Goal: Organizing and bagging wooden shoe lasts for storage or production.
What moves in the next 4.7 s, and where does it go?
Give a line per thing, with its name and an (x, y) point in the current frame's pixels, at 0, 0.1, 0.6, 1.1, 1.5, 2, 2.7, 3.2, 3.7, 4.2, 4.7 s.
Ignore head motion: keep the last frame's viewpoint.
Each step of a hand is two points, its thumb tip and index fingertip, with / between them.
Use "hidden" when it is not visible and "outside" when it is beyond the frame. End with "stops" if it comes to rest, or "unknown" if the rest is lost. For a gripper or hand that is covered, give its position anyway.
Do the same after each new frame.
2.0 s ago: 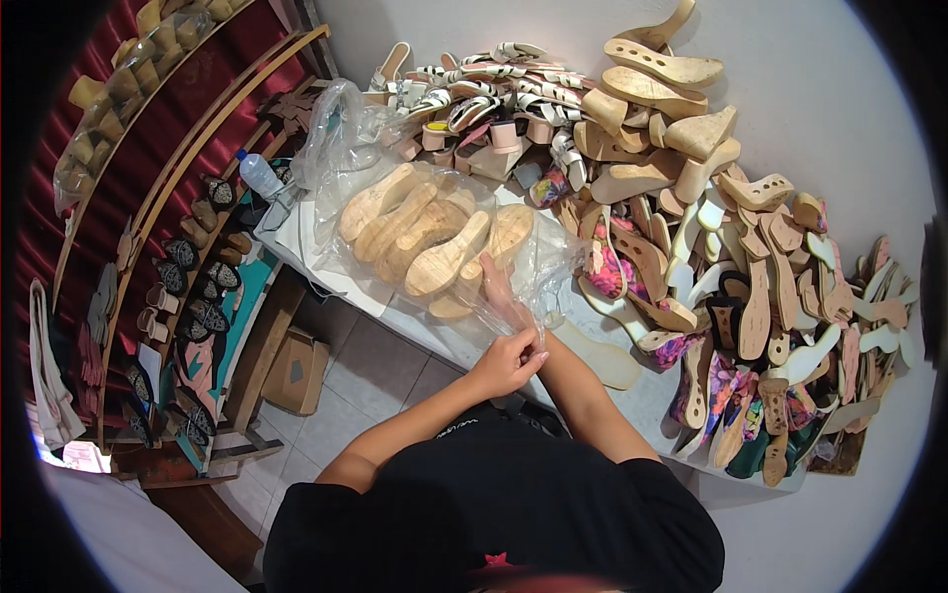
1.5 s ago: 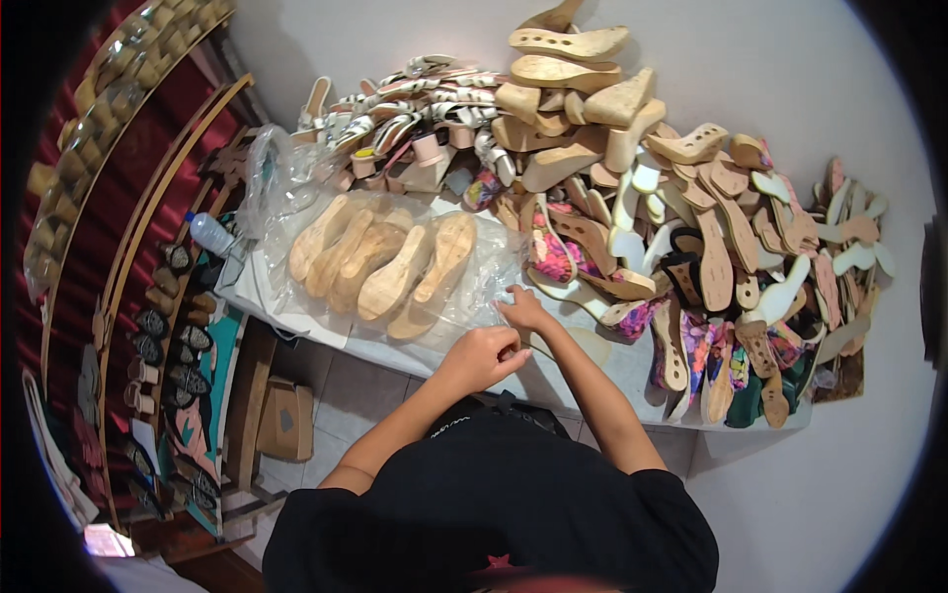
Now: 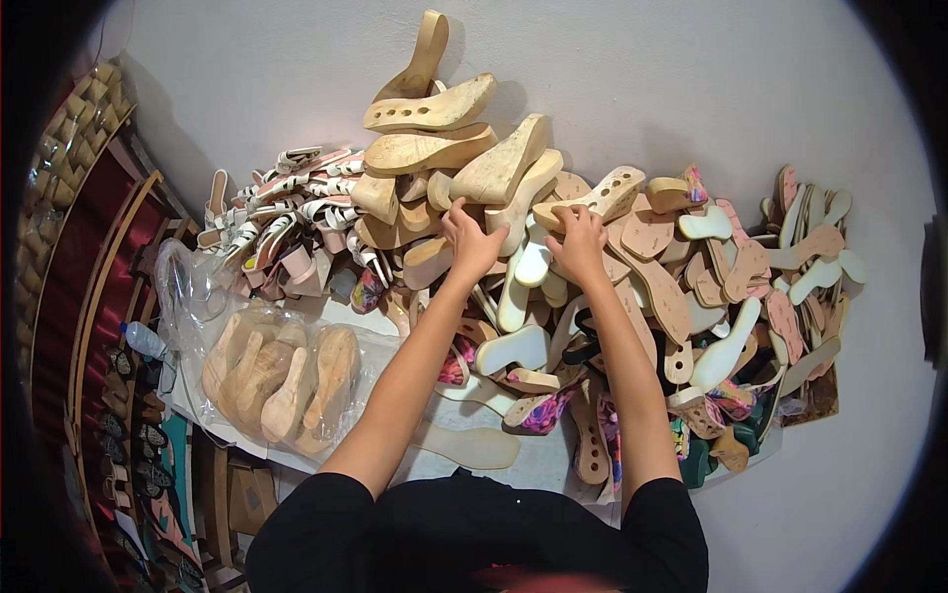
wooden wedge last with holes: (501, 165) (503, 163) (505, 161) (541, 162) (508, 179) (384, 286) (386, 390) (356, 413) (319, 406) (347, 430) (405, 451)
stained wooden wedge last with holes: (592, 200) (594, 200) (589, 198) (595, 200) (595, 194) (536, 214) (390, 307) (352, 325) (341, 370) (354, 388) (447, 400)
left hand: (508, 227)/(460, 201) (506, 217)/(455, 199) (483, 165)/(451, 193) (548, 191)/(508, 170) (494, 185)/(471, 177) (316, 249)/(354, 229) (344, 319)/(380, 299) (328, 338)/(367, 317) (291, 337)/(336, 313) (327, 337)/(375, 325) (419, 375)/(405, 358)
right hand: (548, 240)/(558, 210) (549, 236)/(556, 211) (550, 233)/(559, 212) (587, 194)/(638, 193) (584, 206)/(606, 213) (551, 220)/(558, 197) (397, 330)/(445, 257) (366, 348)/(407, 277) (370, 388)/(398, 314) (380, 397)/(394, 328) (474, 425)/(448, 390)

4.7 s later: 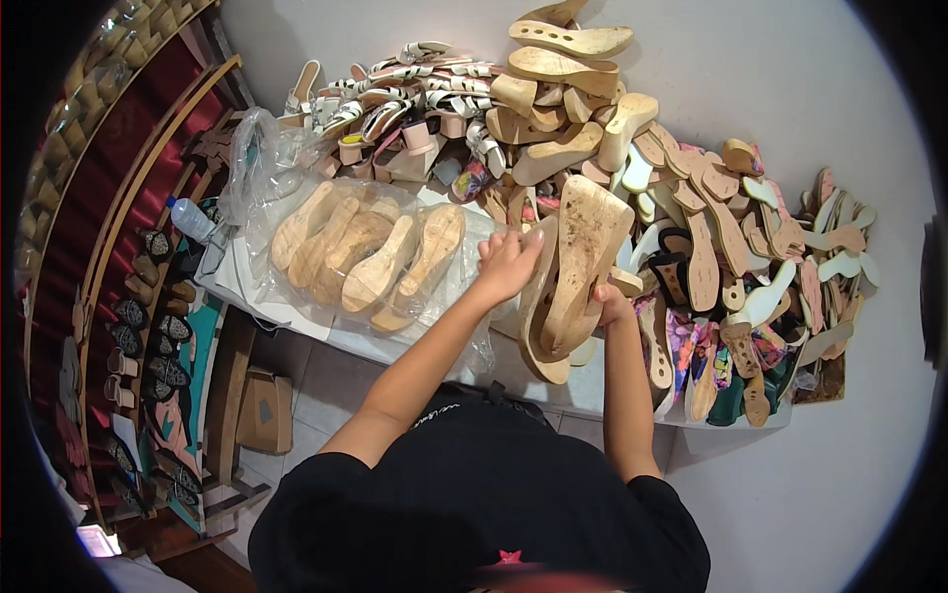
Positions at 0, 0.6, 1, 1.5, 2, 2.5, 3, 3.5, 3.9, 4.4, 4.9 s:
wooden wedge last with holes: (539, 304) (532, 356) (498, 319) (478, 297) (462, 281) (451, 285) (459, 287) (459, 287) (459, 287) (456, 271) hidden
stained wooden wedge last with holes: (584, 259) (527, 324) (501, 285) (483, 267) (467, 264) (457, 265) (468, 273) (468, 273) (468, 273) (465, 257) (462, 279)
left hand: (542, 247)/(518, 238) (446, 257)/(445, 254) (469, 267)/(467, 237) (451, 288)/(450, 284) (467, 332)/(440, 305) (482, 315)/(474, 307) (491, 361)/(493, 326) (459, 354)/(476, 328) (453, 355)/(460, 340) (493, 351)/(489, 344) (484, 260)/(489, 239)
right hand: (593, 294)/(559, 270) (531, 307)/(517, 331) (500, 257)/(476, 283) (484, 252)/(463, 271) (471, 267)/(458, 266) (460, 263)/(464, 261) (507, 262)/(493, 270) (486, 265)/(490, 256) (470, 274)/(467, 266) stops

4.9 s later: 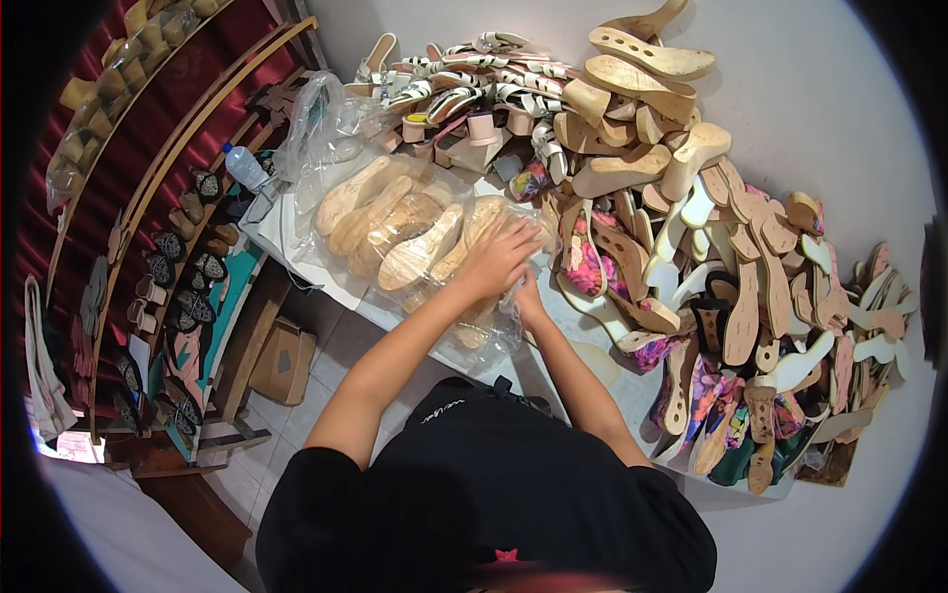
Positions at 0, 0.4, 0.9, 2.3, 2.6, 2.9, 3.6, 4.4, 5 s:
left hand: (525, 264)/(535, 245) (525, 269)/(549, 243) (515, 245)/(522, 225) (493, 252)/(495, 237) (496, 241)/(501, 228) (512, 252)/(517, 236) (522, 298)/(531, 249) (524, 298)/(531, 249) (532, 309)/(539, 298)
right hand: (504, 274)/(506, 266) (551, 256)/(542, 256) (521, 240)/(535, 224) (532, 246)/(538, 243) (511, 241)/(532, 234) (512, 254)/(544, 243) (523, 291)/(530, 296) (528, 293)/(529, 291) (539, 287)/(542, 291)

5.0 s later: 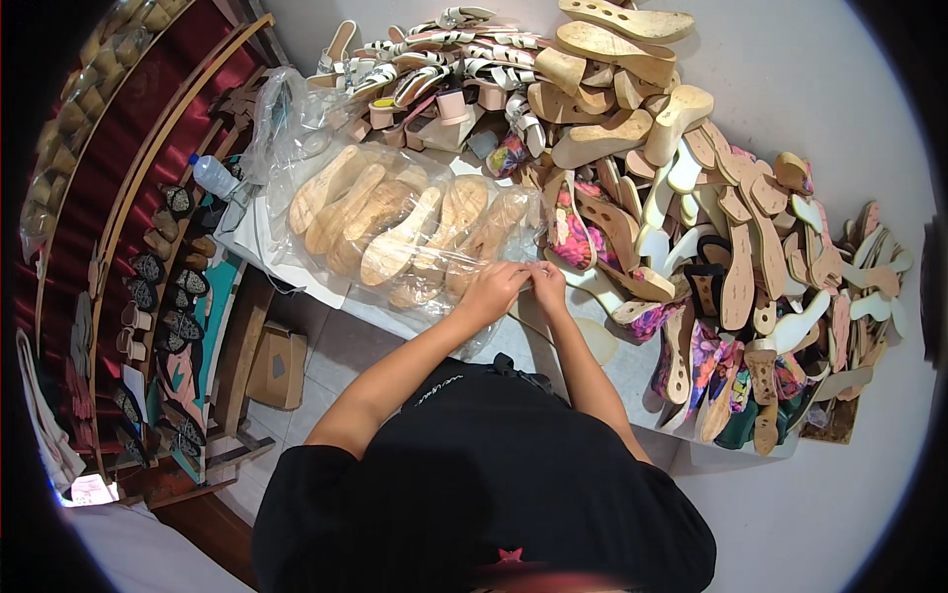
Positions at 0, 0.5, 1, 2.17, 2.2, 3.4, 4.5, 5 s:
stained wooden wedge last with holes: (487, 242) (488, 240) (487, 241) (489, 245) (490, 245) (489, 256) (489, 253) (485, 262)
left hand: (521, 288)/(528, 277) (530, 285)/(530, 261) (521, 271)/(520, 261) (505, 268)/(500, 259) (508, 269)/(503, 259) (489, 257)/(483, 254) (477, 256)/(472, 247) (327, 205)/(317, 193)
right hand: (526, 264)/(529, 268) (531, 264)/(525, 258) (526, 261)/(522, 252) (533, 254)/(531, 236) (533, 254)/(531, 235) (514, 258)/(514, 267) (486, 250)/(522, 234) (481, 246)/(526, 241)

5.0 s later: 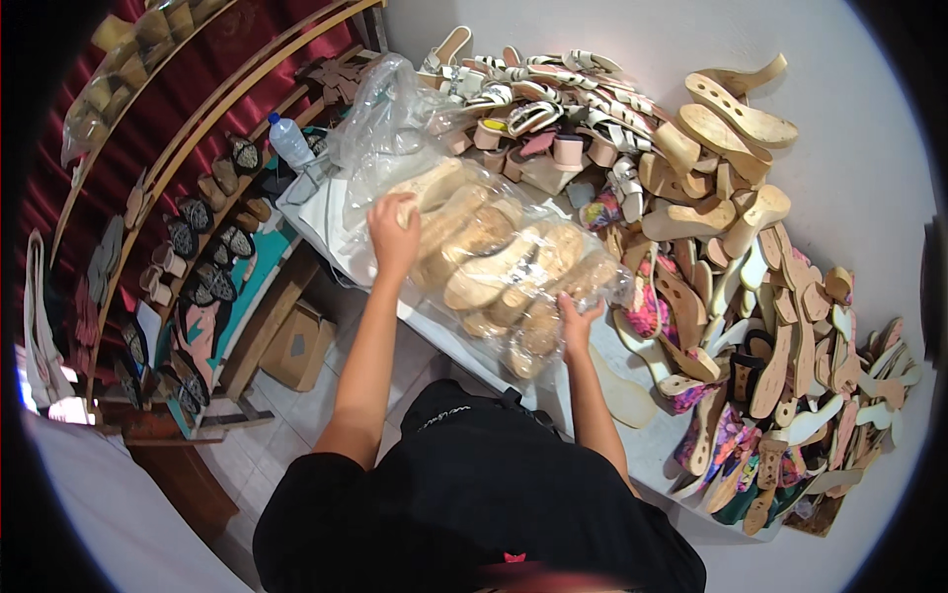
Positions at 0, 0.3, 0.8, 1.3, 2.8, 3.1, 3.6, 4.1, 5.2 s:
clear plastic bag of wooden lasts: (493, 267) (498, 268) (488, 273) (481, 256) (420, 232) (369, 194) (369, 194) (377, 194) (364, 188)
wooden wedge last with holes: hidden hidden hidden hidden (490, 282) (432, 225) (430, 230) (430, 228) (418, 222)
stained wooden wedge last with holes: (563, 311) (569, 316) (568, 314) (551, 320) (502, 271) (442, 218) (439, 223) (440, 220) (427, 214)
empty crumpled clear plastic bag: (388, 126) (388, 118) (519, 127) (676, 283) (654, 243) stops
left hand: (421, 214)/(413, 199) (374, 173)/(364, 166) (572, 185)/(567, 178) (604, 282)/(609, 257) (363, 168)/(384, 160) (317, 132)/(337, 125) (319, 143)/(329, 141) (334, 153)/(340, 142) (414, 209)/(424, 189)
right hand: (560, 294)/(596, 296) (572, 300)/(599, 313) (571, 300)/(586, 298) (568, 301)/(574, 289) (525, 278)/(518, 274) (458, 214)/(453, 215) (432, 217)/(449, 215) (433, 204)/(454, 205) (468, 222)/(458, 210)

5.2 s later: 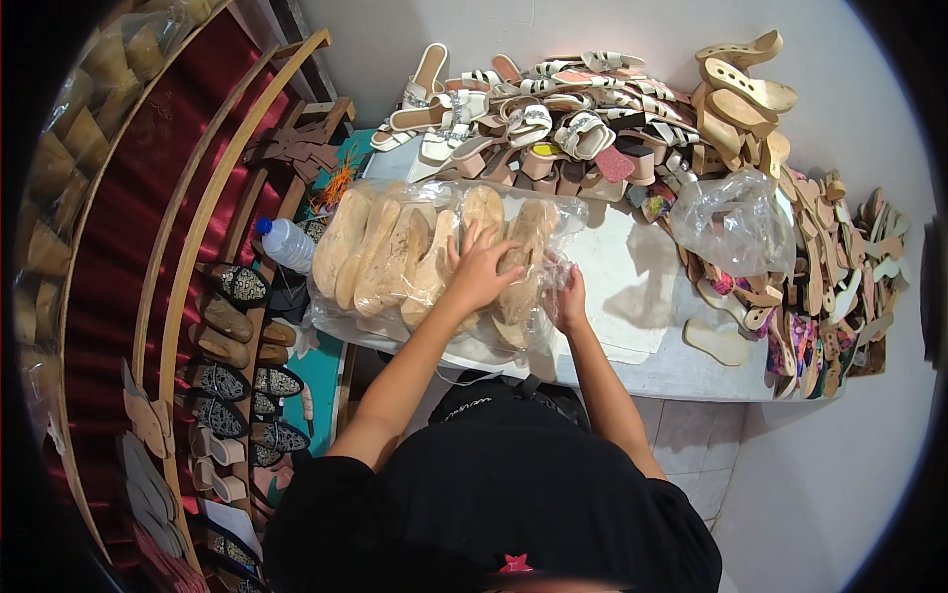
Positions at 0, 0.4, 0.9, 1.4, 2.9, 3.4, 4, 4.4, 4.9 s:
stained wooden wedge last with holes: (524, 270) (544, 276) (527, 269) (513, 268) stops
left hand: (520, 273)/(515, 246) (532, 283)/(523, 258) (545, 288)/(533, 236) (531, 282)/(509, 240) (554, 274)/(539, 234) (543, 291)/(538, 272) (539, 308)/(529, 275) (525, 294)/(503, 255) (531, 290)/(509, 254)
right hand: (568, 261)/(542, 251) (571, 269)/(563, 260) (569, 255)/(546, 252) (548, 238)/(543, 227) (567, 282)/(569, 287) (568, 265)/(559, 262) (526, 271)/(526, 265) (523, 279)/(515, 271) (558, 282)/(566, 269)

